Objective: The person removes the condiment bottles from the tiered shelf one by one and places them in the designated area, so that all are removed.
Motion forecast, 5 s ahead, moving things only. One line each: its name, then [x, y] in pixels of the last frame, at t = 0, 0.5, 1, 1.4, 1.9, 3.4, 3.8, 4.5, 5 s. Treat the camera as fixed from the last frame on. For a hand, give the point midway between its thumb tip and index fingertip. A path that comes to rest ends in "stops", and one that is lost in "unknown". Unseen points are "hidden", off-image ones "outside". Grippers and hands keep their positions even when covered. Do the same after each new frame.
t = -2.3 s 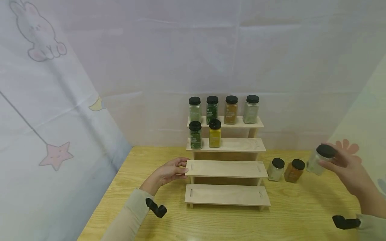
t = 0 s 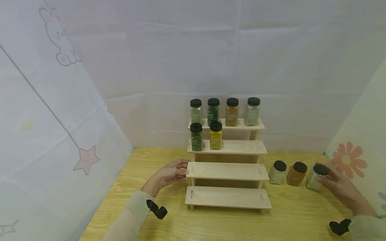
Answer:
right hand: [312, 170] [311, 169] [316, 150] [298, 142] [277, 137] [237, 131] [228, 130] [219, 130] [214, 128]

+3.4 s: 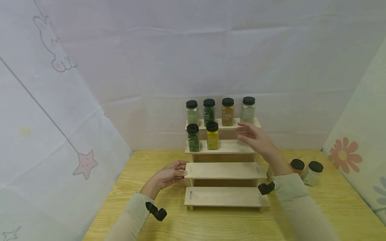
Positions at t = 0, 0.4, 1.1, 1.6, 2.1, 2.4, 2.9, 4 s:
yellow spice bottle with black cap: [212, 136] [212, 136] [212, 136] [212, 136] [213, 136] [213, 136] [213, 136] [234, 137]
right hand: [233, 130] [225, 130] [215, 130] [210, 128] [206, 129] [205, 129] [205, 129] [226, 130]

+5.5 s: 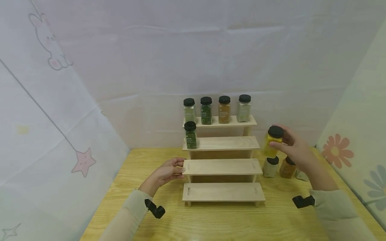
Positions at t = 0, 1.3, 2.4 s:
yellow spice bottle with black cap: [273, 141] [308, 155] [328, 168]
right hand: [266, 134] [302, 148] [322, 160]

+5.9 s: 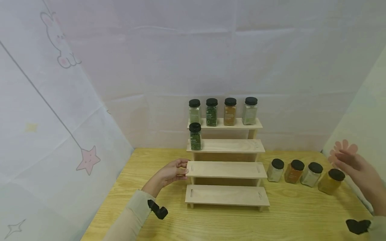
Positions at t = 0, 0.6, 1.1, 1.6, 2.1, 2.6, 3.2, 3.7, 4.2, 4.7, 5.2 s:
right hand: [331, 155] [294, 143] [273, 138] [257, 135] [245, 133] [233, 132] [217, 131] [205, 131] [196, 130] [188, 129] [187, 129]

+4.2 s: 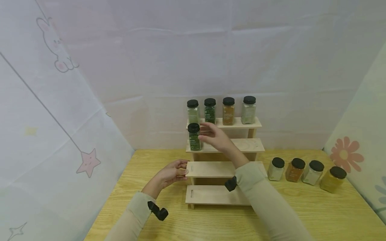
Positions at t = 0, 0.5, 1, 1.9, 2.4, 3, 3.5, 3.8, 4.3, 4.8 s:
green herb bottle with black cap: [194, 137] [194, 137] [195, 136] [214, 137] [231, 141] [251, 147] [267, 153] [275, 157] [283, 161] [287, 167]
right hand: [195, 130] [187, 130] [186, 130] [205, 130] [222, 134] [243, 139] [261, 144] [269, 148] [278, 152] [282, 159]

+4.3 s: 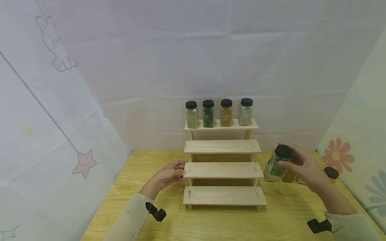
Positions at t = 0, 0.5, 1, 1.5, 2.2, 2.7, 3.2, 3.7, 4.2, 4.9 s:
green herb bottle with black cap: [280, 161] [283, 167] [283, 174] [281, 181] [276, 184] stops
right hand: [275, 152] [278, 159] [278, 166] [275, 173] [270, 177] [271, 178] [272, 168] [266, 145] [259, 128] [251, 109]

